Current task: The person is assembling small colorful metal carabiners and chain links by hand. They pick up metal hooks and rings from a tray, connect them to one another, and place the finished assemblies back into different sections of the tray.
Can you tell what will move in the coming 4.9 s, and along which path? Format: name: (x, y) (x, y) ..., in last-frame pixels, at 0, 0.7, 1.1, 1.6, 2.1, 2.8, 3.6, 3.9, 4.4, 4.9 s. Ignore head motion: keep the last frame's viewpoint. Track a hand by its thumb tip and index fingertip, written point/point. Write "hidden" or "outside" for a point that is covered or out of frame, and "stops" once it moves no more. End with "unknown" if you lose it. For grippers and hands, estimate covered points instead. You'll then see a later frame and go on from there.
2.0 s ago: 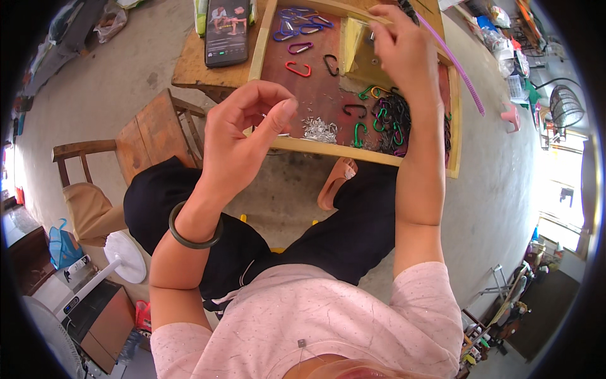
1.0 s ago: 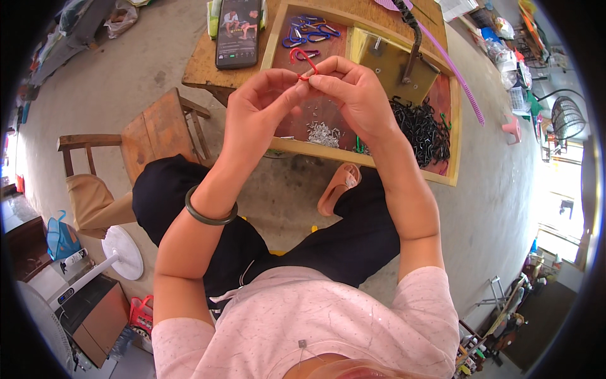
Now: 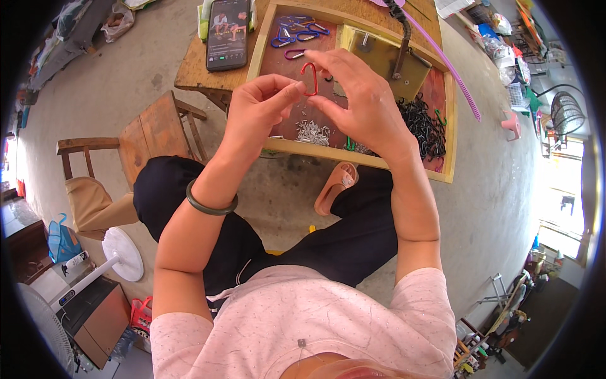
red carabiner: (310, 79) (383, 44) (382, 41) (380, 39) (381, 40) hidden hidden hidden hidden hidden
left hand: (299, 84)/(300, 92) (329, 62)/(318, 57) (371, 44)/(347, 40) (361, 41)/(346, 40) (360, 42)/(344, 46) (359, 49)/(336, 60) (354, 45)/(341, 15) (351, 41)/(343, 15) (350, 40)/(340, 14) (349, 42)/(337, 12)
right hand: (315, 97)/(310, 49) (363, 55)/(378, 24) (366, 49)/(380, 23) (366, 50)/(378, 22) (367, 51)/(378, 24) (376, 35)/(373, 11) stops

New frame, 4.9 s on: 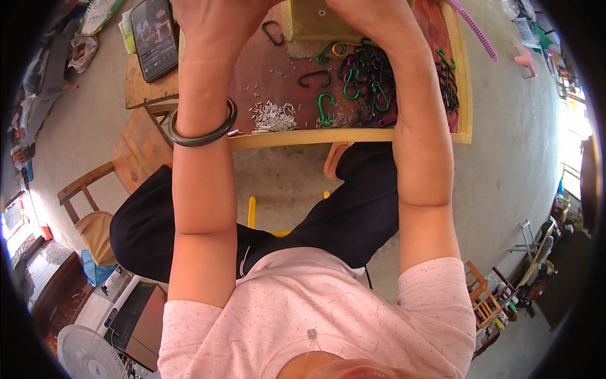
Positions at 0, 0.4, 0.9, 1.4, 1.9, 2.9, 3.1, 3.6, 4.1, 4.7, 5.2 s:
right hand: outside outside outside (304, 78)/(299, 71) (275, 94)/(268, 92) (287, 77)/(282, 70) (291, 67)/(287, 58) outside outside outside outside

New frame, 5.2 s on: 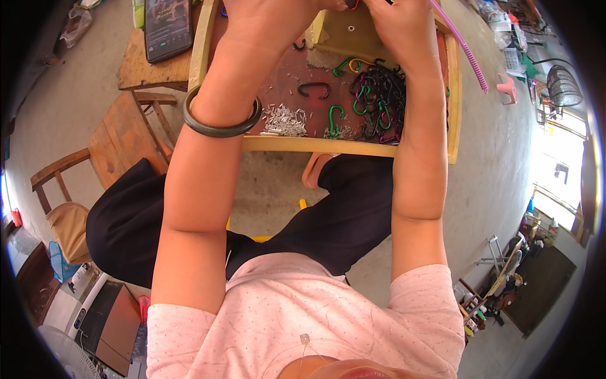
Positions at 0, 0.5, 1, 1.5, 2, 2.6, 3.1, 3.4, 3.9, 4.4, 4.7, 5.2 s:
red carabiner: (353, 5) outside (351, 1) (344, 9) outside hidden hidden hidden hidden hidden hidden hidden
tiny metal spring pin: hidden hidden hidden hidden hidden hidden (264, 98) (283, 93) (288, 90) (292, 94) (299, 91) (298, 94)
left hand: outside outside outside (330, 12)/(318, 4) outside (170, 68)/(173, 63) (256, 108)/(257, 96) (278, 99)/(278, 86) (282, 95)/(279, 88) (285, 99)/(282, 91) (288, 101)/(287, 92) (291, 104)/(290, 94)
right hand: outside outside outside (377, 10)/outside (318, 50)/(310, 37) (232, 97)/(231, 92) (290, 85)/(284, 73) (332, 99)/(333, 93) (374, 108)/(374, 104) (377, 116)/(378, 115) (371, 119)/(373, 117) (374, 121)/(377, 117)

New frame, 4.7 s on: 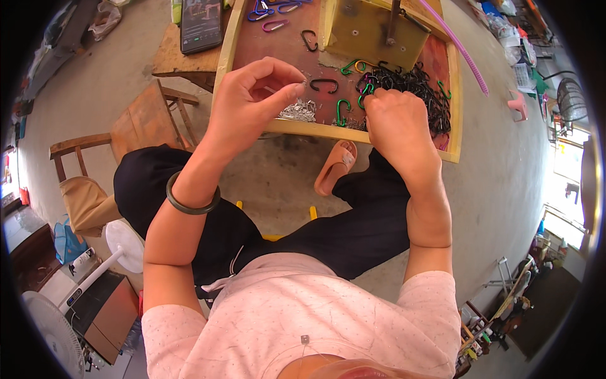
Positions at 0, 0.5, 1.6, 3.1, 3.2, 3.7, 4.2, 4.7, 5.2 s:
tiny metal spring pin: (308, 81) (307, 83) (319, 87) (280, 80) (281, 81) (293, 89) (306, 95) (305, 97) (308, 90)
left hand: (298, 88)/(298, 81) (301, 90)/(301, 84) (314, 95)/(315, 86) (274, 80)/(272, 82) (275, 81)/(274, 83) (288, 92)/(285, 89) (296, 100)/(298, 93) (299, 103)/(302, 95) (296, 96)/(296, 90)
right hand: (375, 115)/(377, 114) (378, 118)/(381, 114) (332, 82)/(329, 78) (332, 104)/(334, 104) (331, 106)/(333, 105) (325, 102)/(325, 97) (315, 99)/(313, 105) (318, 100)/(314, 106) (311, 90)/(309, 93)

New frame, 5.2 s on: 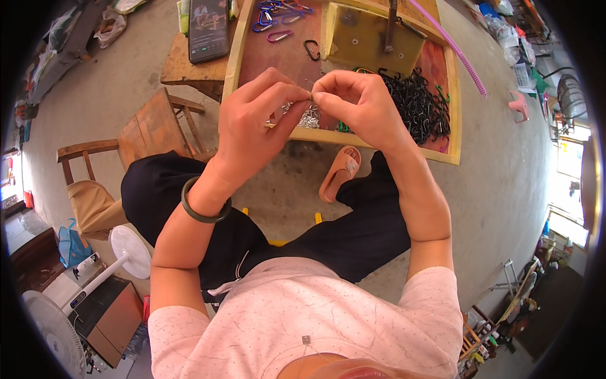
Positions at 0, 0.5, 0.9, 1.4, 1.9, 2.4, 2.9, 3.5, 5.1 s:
black carabiner: (312, 49) (312, 49) (312, 49) (312, 49) (312, 49) (312, 49) (312, 49) (295, 44) (359, 12)
tiny metal spring pin: (312, 98) (311, 100) (309, 91) (302, 85) hidden hidden hidden hidden hidden
left hand: (300, 103)/(301, 98) (302, 105)/(302, 97) (298, 101)/(298, 93) (302, 92)/(300, 88) (292, 68)/(285, 51) (260, 70)/(262, 61) (261, 69)/(266, 66) (260, 70)/(264, 67) (351, 10)/(335, 9)
right hand: (314, 98)/(312, 100) (315, 99)/(312, 103) (315, 90)/(313, 92) (318, 84)/(311, 74) (369, 4)/(365, 4) (362, 3)/(353, 7) (349, 7)/outside (305, 52)/(307, 47) (356, 26)/outside

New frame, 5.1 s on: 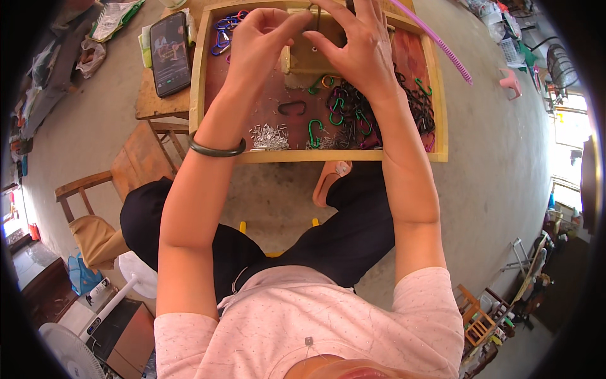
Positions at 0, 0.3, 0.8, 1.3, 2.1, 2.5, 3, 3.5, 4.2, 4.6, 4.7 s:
left hand: (306, 16)/(291, 17) (307, 22)/(290, 25) (303, 18)/(294, 21) (306, 25)/(287, 38) (309, 28)/(279, 36) (292, 28)/outside (293, 27)/outside (295, 31)/(261, 1) (304, 28)/outside (299, 25)/outside (304, 25)/outside
right hand: (315, 32)/outside (310, 26)/outside (311, 26)/outside (311, 30)/outside (318, 13)/outside (318, 14)/outside (316, 14)/outside (318, 13)/outside (294, 113)/(289, 108) (285, 116)/(284, 112) (285, 115)/(285, 111)

